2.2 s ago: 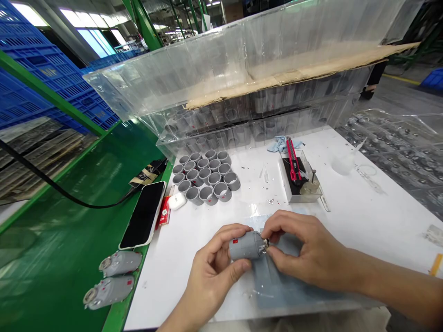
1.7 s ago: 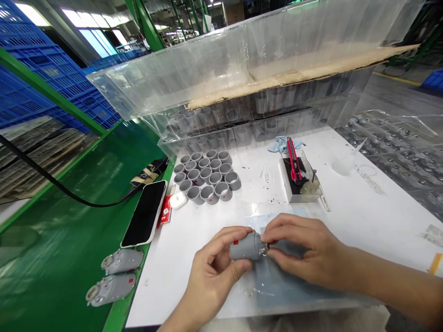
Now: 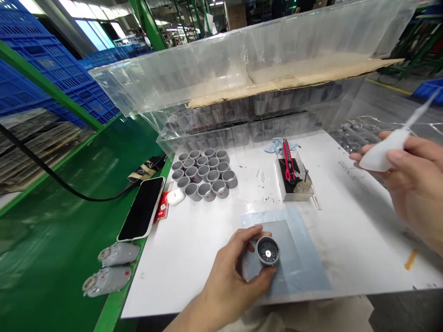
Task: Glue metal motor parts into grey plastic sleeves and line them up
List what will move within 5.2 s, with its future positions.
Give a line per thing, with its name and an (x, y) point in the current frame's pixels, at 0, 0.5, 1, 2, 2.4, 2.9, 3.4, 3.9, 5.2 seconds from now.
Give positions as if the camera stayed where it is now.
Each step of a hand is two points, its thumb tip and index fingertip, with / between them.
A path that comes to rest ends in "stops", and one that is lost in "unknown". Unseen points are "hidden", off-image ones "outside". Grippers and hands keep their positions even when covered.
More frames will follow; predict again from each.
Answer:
white glue bottle: hidden (293, 218) (278, 228) (284, 228) (285, 228) (286, 230) (289, 231) stops
left hand: (267, 266)/(261, 228) (266, 265)/(256, 227) (265, 270)/(257, 229) (268, 267)/(254, 228) (272, 266)/(258, 231) (268, 273)/(268, 237) (272, 273)/(268, 239) (273, 271)/(266, 241) (273, 270)/(269, 242)

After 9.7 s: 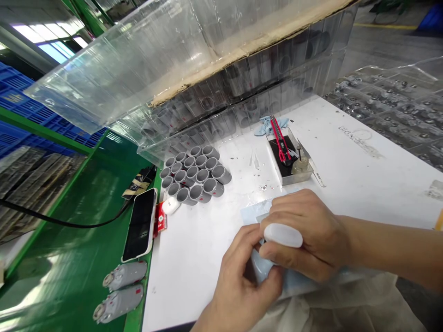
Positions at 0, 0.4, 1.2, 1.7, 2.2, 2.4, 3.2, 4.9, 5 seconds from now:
grey plastic sleeve: (266, 247) (266, 246) (269, 246) (266, 248) (268, 253) (269, 256) (261, 253) (273, 277) (273, 277)
white glue bottle: (282, 235) (283, 234) (292, 225) (341, 189) (327, 127) (324, 132) stops
thin metal pick tool: (318, 175) (318, 175) (318, 175) (318, 175) (318, 175) (318, 175) (290, 233) (311, 261) (308, 258)
left hand: (273, 266)/(274, 234) (272, 265)/(272, 232) (273, 262)/(271, 230) (270, 260)/(269, 228) (272, 262)/(268, 230) (280, 262)/(271, 232) (272, 262)/(267, 226) (281, 279)/(283, 243) (280, 279)/(284, 243)
right hand: (266, 254)/(272, 249) (265, 247)/(274, 245) (273, 239)/(271, 237) (303, 208)/(290, 189) (327, 127)/(330, 119) (333, 134)/(334, 109) (291, 241)/(281, 234) (308, 273)/(299, 268) (303, 266)/(298, 266)

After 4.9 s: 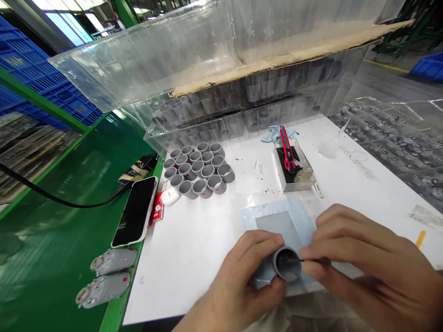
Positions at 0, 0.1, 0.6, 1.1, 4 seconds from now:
grey plastic sleeve: (284, 264) (285, 264) (286, 263) (284, 260) (109, 308)
thin metal pick tool: (310, 260) (307, 258) (305, 248) (358, 181) (313, 180)
left hand: (277, 278)/(285, 242) (276, 278)/(286, 242) (276, 276)/(289, 241) (271, 271)/(286, 238) (170, 286)/(167, 262)
right hand: (309, 268)/(303, 262) (305, 262)/(301, 261) (304, 251)/(298, 251) (365, 174)/(370, 180) (309, 224)/(302, 217)

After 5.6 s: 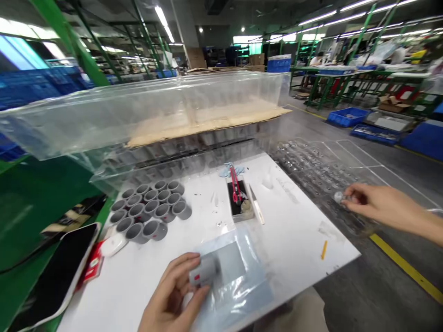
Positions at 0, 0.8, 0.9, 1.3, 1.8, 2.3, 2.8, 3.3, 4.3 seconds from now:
grey plastic sleeve: (204, 272) (198, 277) (195, 276) (192, 276) (191, 278) (186, 280) stops
metal motor part: (341, 197) (246, 256) (244, 256) (242, 256) (244, 259) (218, 260) (207, 272) (209, 273) (205, 275)
left hand: (202, 285)/(196, 264) (205, 287)/(200, 263) (201, 283)/(199, 261) (200, 286)/(197, 266) (200, 289)/(196, 270) (196, 289)/(193, 264) (198, 296)/(187, 285) (198, 295)/(186, 296) (201, 295)/(184, 295)
right hand: (342, 206)/(344, 201) (252, 256)/(254, 254) (247, 255)/(252, 255) (243, 263)/(245, 255) (252, 255)/(245, 263) (227, 263)/(225, 257) (221, 275)/(209, 267) (221, 276)/(211, 267) (214, 279)/(206, 271)

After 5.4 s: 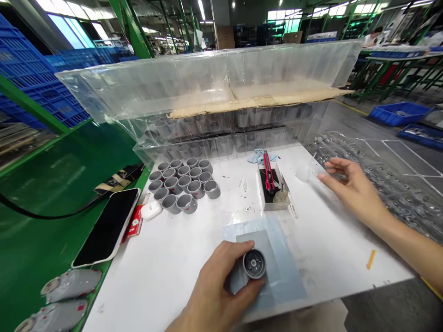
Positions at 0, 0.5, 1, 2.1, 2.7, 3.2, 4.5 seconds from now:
white glue bottle: (305, 172) (325, 171) (301, 209) (261, 238) (260, 244) stops
grey plastic sleeve: (253, 265) (252, 261) (249, 259) (243, 257) stops
metal motor part: (254, 264) (252, 263) (251, 262) (246, 259) (243, 261) stops
left hand: (252, 274)/(252, 245) (250, 280)/(245, 240) (254, 278)/(242, 237) (258, 271)/(245, 247) stops
right hand: (317, 177)/(326, 161) (316, 177)/(314, 155) (291, 216)/(274, 223) (245, 250)/(241, 237) (246, 259)/(240, 245) (249, 256)/(241, 245) (249, 256)/(246, 250)

